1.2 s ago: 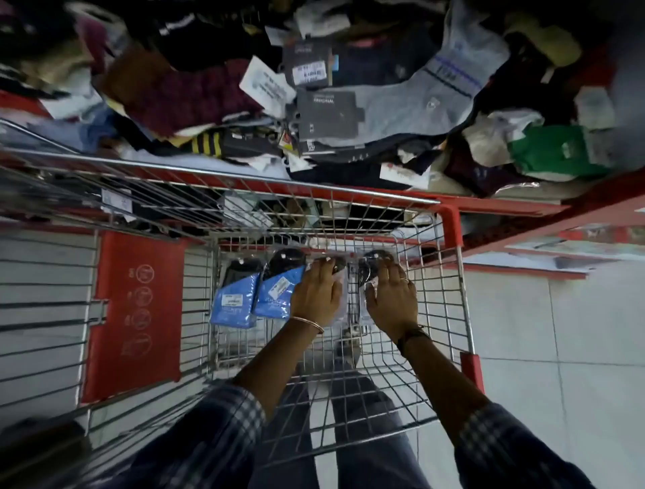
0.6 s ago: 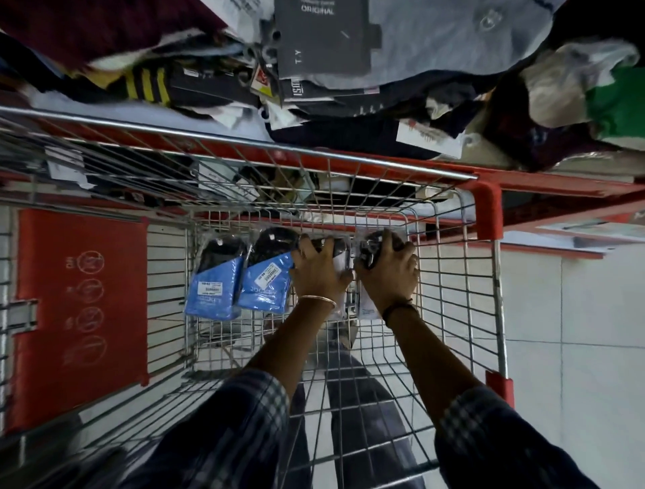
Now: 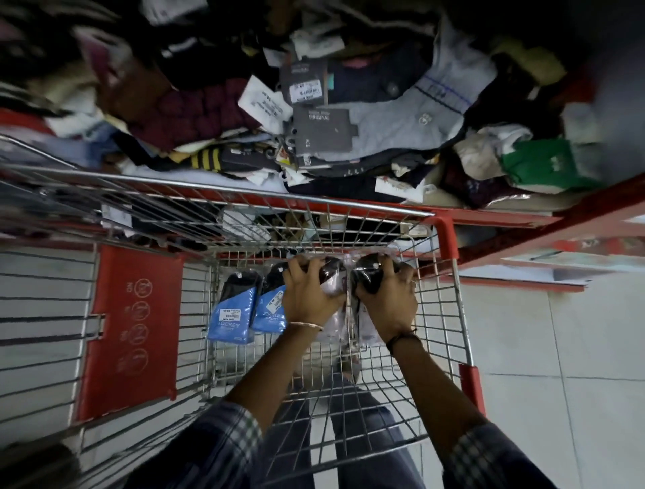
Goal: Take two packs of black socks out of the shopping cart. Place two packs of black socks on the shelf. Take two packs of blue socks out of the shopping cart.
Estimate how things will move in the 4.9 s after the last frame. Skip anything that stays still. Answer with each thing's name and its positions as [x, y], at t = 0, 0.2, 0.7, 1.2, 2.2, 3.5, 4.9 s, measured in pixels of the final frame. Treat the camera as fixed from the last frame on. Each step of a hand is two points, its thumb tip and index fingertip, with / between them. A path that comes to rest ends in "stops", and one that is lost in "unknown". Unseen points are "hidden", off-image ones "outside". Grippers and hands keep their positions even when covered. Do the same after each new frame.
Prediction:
black sock pack with grey label: [328, 297] [322, 287] [325, 172] hidden hidden outside outside
black sock pack with grey label: [374, 296] [378, 285] [480, 154] hidden hidden outside outside
left hand: [342, 294]/[320, 268] [345, 284]/[306, 253] [373, 181]/[298, 84] unknown
right hand: [355, 285]/[381, 257] [359, 277]/[389, 244] [430, 142]/[536, 45] unknown

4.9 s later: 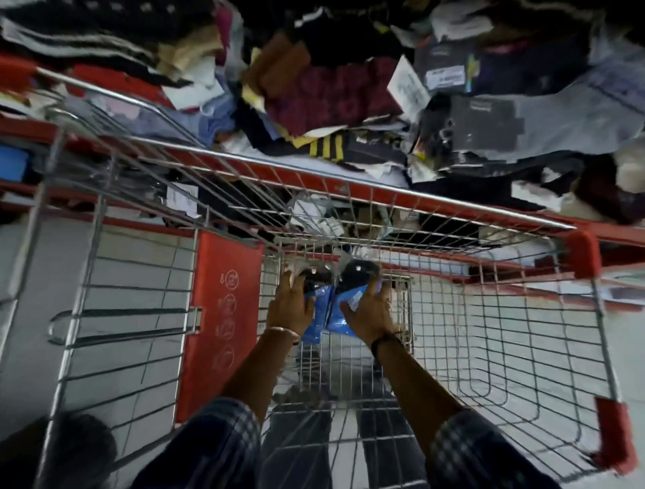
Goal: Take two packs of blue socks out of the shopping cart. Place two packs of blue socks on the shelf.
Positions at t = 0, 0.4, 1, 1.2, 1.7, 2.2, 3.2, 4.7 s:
blue sock pack: [313, 302] [314, 302] [318, 301] [320, 296] [332, 263] outside hidden hidden
blue sock pack: [352, 296] [358, 298] [370, 314] [370, 311] [403, 274] outside hidden hidden
left hand: [309, 300]/[302, 276] [316, 302]/[307, 273] [334, 304]/[316, 264] [336, 299]/[318, 260] [364, 288]/[320, 230] unknown
right hand: [339, 305]/[374, 272] [336, 308]/[378, 276] [348, 308]/[379, 272] [350, 304]/[378, 275] [372, 280]/[425, 232] [545, 53]/outside unknown

